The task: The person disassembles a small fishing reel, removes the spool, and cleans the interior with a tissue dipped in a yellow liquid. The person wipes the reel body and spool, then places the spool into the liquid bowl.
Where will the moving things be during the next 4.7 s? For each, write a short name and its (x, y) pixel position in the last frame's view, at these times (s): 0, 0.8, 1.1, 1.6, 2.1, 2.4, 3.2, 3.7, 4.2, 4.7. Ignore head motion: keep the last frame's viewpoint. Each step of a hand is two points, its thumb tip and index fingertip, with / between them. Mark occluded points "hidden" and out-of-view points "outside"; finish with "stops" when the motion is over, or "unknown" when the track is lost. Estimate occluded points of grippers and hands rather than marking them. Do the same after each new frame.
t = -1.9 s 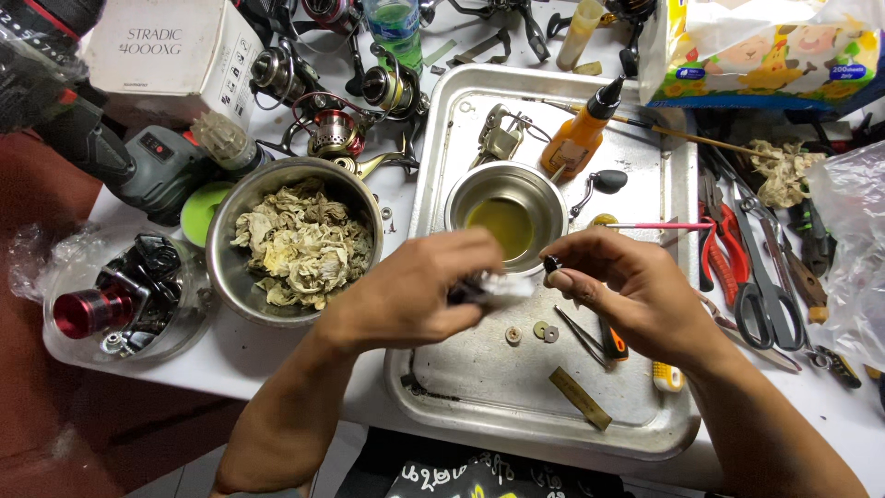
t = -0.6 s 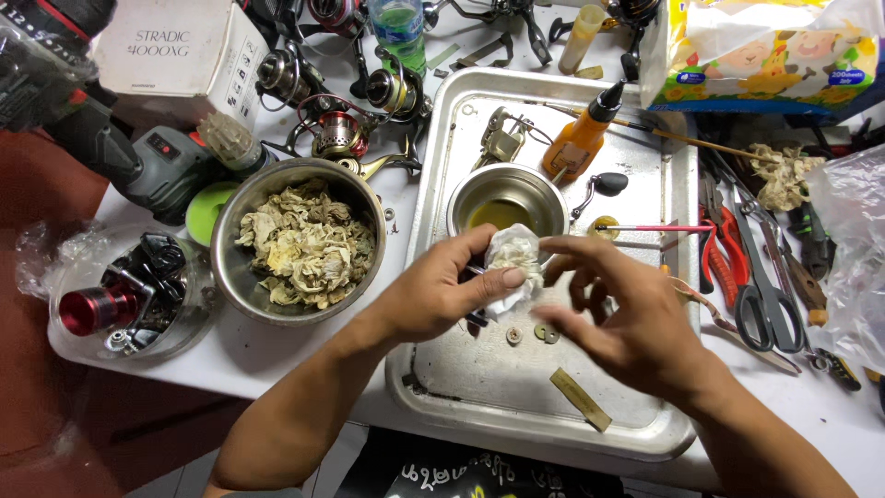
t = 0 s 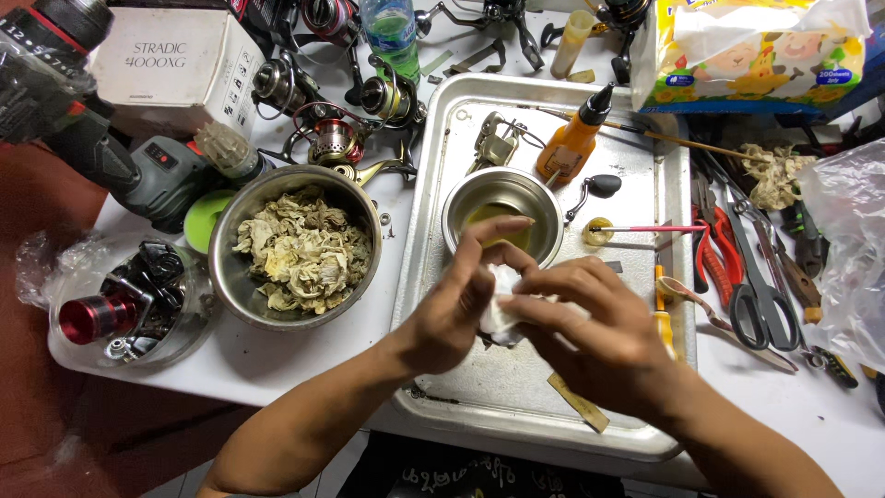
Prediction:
purple metal reel spool: (481, 295) (502, 315) (494, 309) (506, 331) (516, 323) (508, 319) (498, 315) (503, 310) (508, 312) (522, 327)
crumpled white tissue: (501, 304) (589, 273) (519, 309) (547, 324) (582, 312) (536, 318) (527, 296) (566, 313) (554, 298) (572, 306)
left hand: (483, 277)/(525, 224) (540, 342)/(497, 249) (535, 325)/(498, 246) (529, 371)/(528, 277) (532, 373)/(524, 302) (533, 345)/(536, 298) (521, 360)/(521, 271) (522, 369)/(526, 289) (536, 356)/(529, 303) (536, 342)/(537, 296)
right hand: (523, 321)/(509, 300) (614, 303)/(598, 270) (514, 340)/(520, 318) (549, 348)/(535, 337) (597, 342)/(593, 310) (556, 337)/(544, 319) (552, 319)/(538, 309) (542, 328)/(552, 315) (539, 311)/(552, 306) (534, 307)/(544, 313)

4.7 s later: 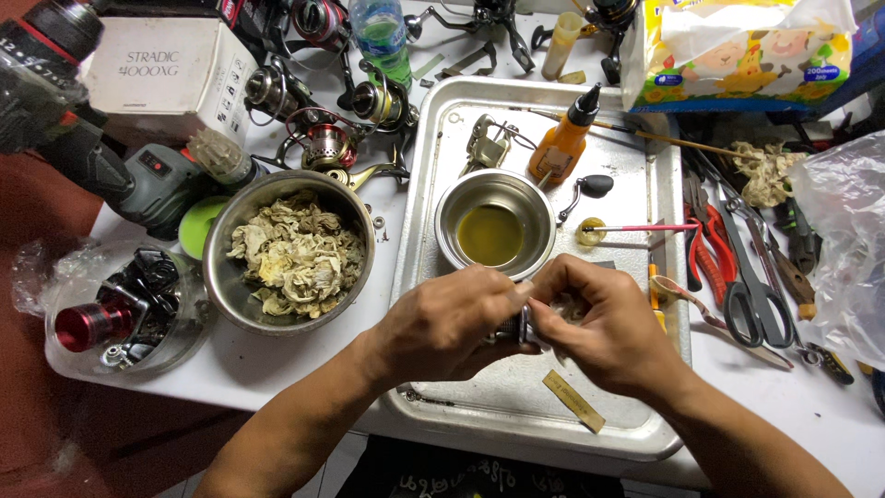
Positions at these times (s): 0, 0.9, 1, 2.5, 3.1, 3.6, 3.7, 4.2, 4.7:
purple metal reel spool: (513, 328) (500, 327) (507, 329) (486, 296) (477, 264) (467, 286) (467, 283) (447, 272) (409, 249)
crumpled white tissue: (564, 306) (588, 272) (542, 289) (488, 262) (515, 291) (535, 265) (529, 265) (529, 258) (486, 231)
left hand: (527, 343)/(526, 297) (476, 297)/(517, 301) (481, 295)/(515, 306) (467, 279)/(472, 273) (484, 286)/(476, 289) (516, 292)/(509, 285) (514, 288)/(513, 282) (481, 262)/(484, 269) (415, 206)/(428, 224)
right hand: (526, 307)/(536, 313) (598, 277)/(609, 256) (550, 308)/(556, 287) (505, 325)/(500, 283) (525, 310)/(512, 256) (555, 267)/(551, 243) (546, 270)/(541, 247) (538, 280)/(525, 247) (493, 232)/(492, 223)

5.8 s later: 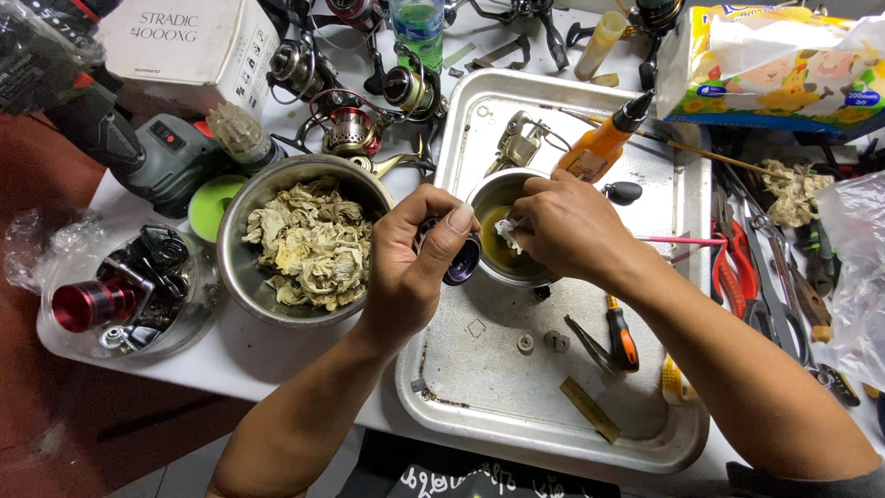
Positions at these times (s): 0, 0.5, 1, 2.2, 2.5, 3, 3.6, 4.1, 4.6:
purple metal reel spool: (454, 255) (454, 256) (456, 255) (524, 275) (516, 273) (526, 258) (533, 277) (546, 284) (531, 280)
crumpled white tissue: (509, 232) (509, 233) (515, 218) (563, 280) (558, 278) (590, 275) (587, 296) (589, 303) (566, 305)
left hand: (464, 211)/(473, 229) (465, 212)/(474, 231) (456, 209)/(474, 229) (519, 257)/(529, 245) (514, 242)/(518, 249) (504, 272)/(510, 230) (523, 286)/(531, 250) (545, 315)/(543, 264) (531, 281)/(535, 257)
right hand: (520, 236)/(517, 222) (517, 237)/(518, 224) (529, 227)/(528, 215) (581, 308)/(565, 287) (570, 323)/(557, 290) (614, 300)/(606, 251) (583, 307)/(579, 279) (583, 307)/(587, 285) (566, 307)/(565, 287)

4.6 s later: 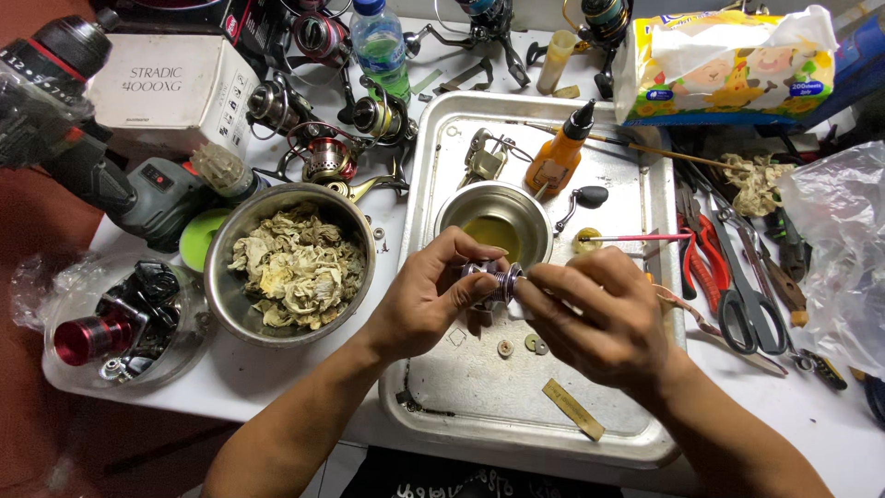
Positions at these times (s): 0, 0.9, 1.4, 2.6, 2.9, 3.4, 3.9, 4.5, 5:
purple metal reel spool: (492, 282) (498, 294) (505, 290) (490, 308) (502, 290) (497, 273) (483, 282) (479, 277) (490, 266)
crumpled white tissue: (521, 303) (591, 286) (584, 296) (511, 295) (555, 275) (583, 259) (564, 301) (545, 302) (556, 277)
left hand: (490, 283)/(496, 260) (468, 286)/(488, 264) (488, 301)/(489, 267) (487, 276)/(501, 283) (521, 330)/(495, 292) (511, 302)/(502, 260) (520, 316)/(485, 253) (490, 313)/(474, 250) (507, 314)/(470, 216)
right hand: (521, 304)/(520, 286) (568, 295)/(573, 269) (575, 309)/(549, 300) (523, 343)/(509, 299) (531, 287)/(520, 268) (563, 256)/(560, 234) (539, 307)/(526, 292) (509, 315)/(504, 263) (527, 274)/(524, 242)

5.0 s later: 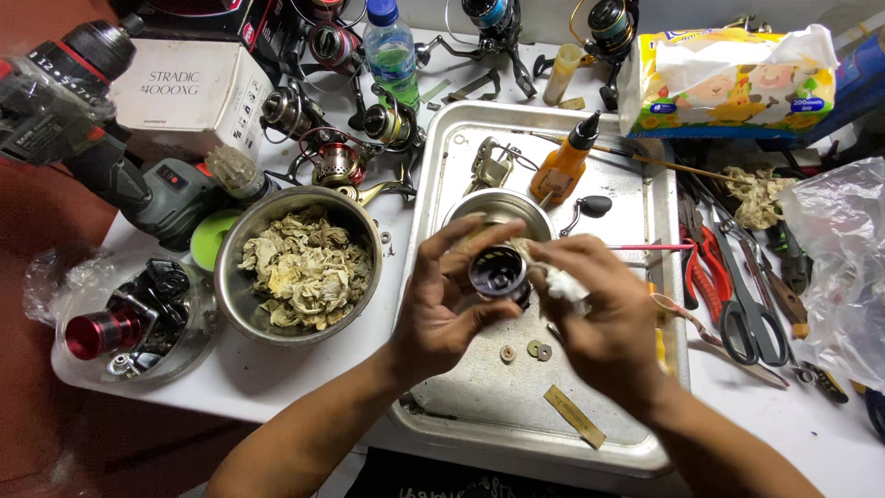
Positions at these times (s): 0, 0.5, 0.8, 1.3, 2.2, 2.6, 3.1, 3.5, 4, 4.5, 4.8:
purple metal reel spool: (496, 271) (479, 255) (478, 297) (483, 319) (505, 301) (491, 299) (491, 288) (493, 288) (504, 300) stops
crumpled white tissue: (560, 284) (524, 323) (524, 310) (502, 311) (554, 316) (555, 303) (545, 337) (522, 350) (537, 318) (533, 303) (549, 304)
left hand: (512, 318)/(478, 222) (482, 281)/(471, 218) (471, 267)/(484, 208) (480, 272)/(464, 205) (501, 318)/(501, 265) (460, 298)/(483, 269) (461, 261)/(498, 260) (466, 254)/(501, 265) (478, 261)/(508, 278) (488, 278)/(505, 271) (500, 299)/(504, 275)
right hand: (532, 280)/(529, 249) (523, 324)/(507, 287) (522, 334)/(502, 286) (506, 342)/(488, 297) (545, 294)/(519, 271) (519, 315)/(521, 337) (524, 336)/(521, 318) (507, 343)/(495, 318) (537, 303)/(513, 284) (536, 289)/(531, 276) (532, 295)/(533, 281)

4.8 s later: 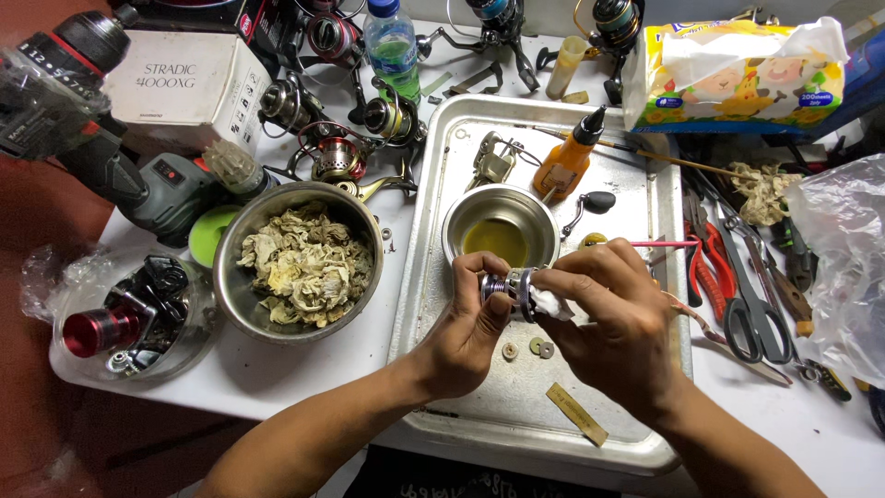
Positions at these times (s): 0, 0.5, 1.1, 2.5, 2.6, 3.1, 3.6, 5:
purple metal reel spool: (509, 293) (503, 291) (509, 305) (509, 309) (513, 312) (517, 309) (514, 296) (510, 297)
crumpled white tissue: (552, 303) (554, 306) (561, 326) (541, 356) (540, 359) (553, 342) (559, 309) (568, 326)
left hand: (502, 298)/(506, 273) (500, 303)/(511, 260) (502, 320)/(517, 276) (491, 312)/(520, 283) (497, 315)/(521, 286) (502, 309)/(521, 283) (506, 302)/(513, 274) (489, 293)/(509, 272)
right hand: (535, 293)/(535, 280) (526, 295)/(537, 270) (525, 326)/(532, 294) (527, 324)/(515, 326) (523, 342)/(533, 328) (536, 322)/(549, 333) (547, 294)/(554, 286) (563, 312)/(557, 294)

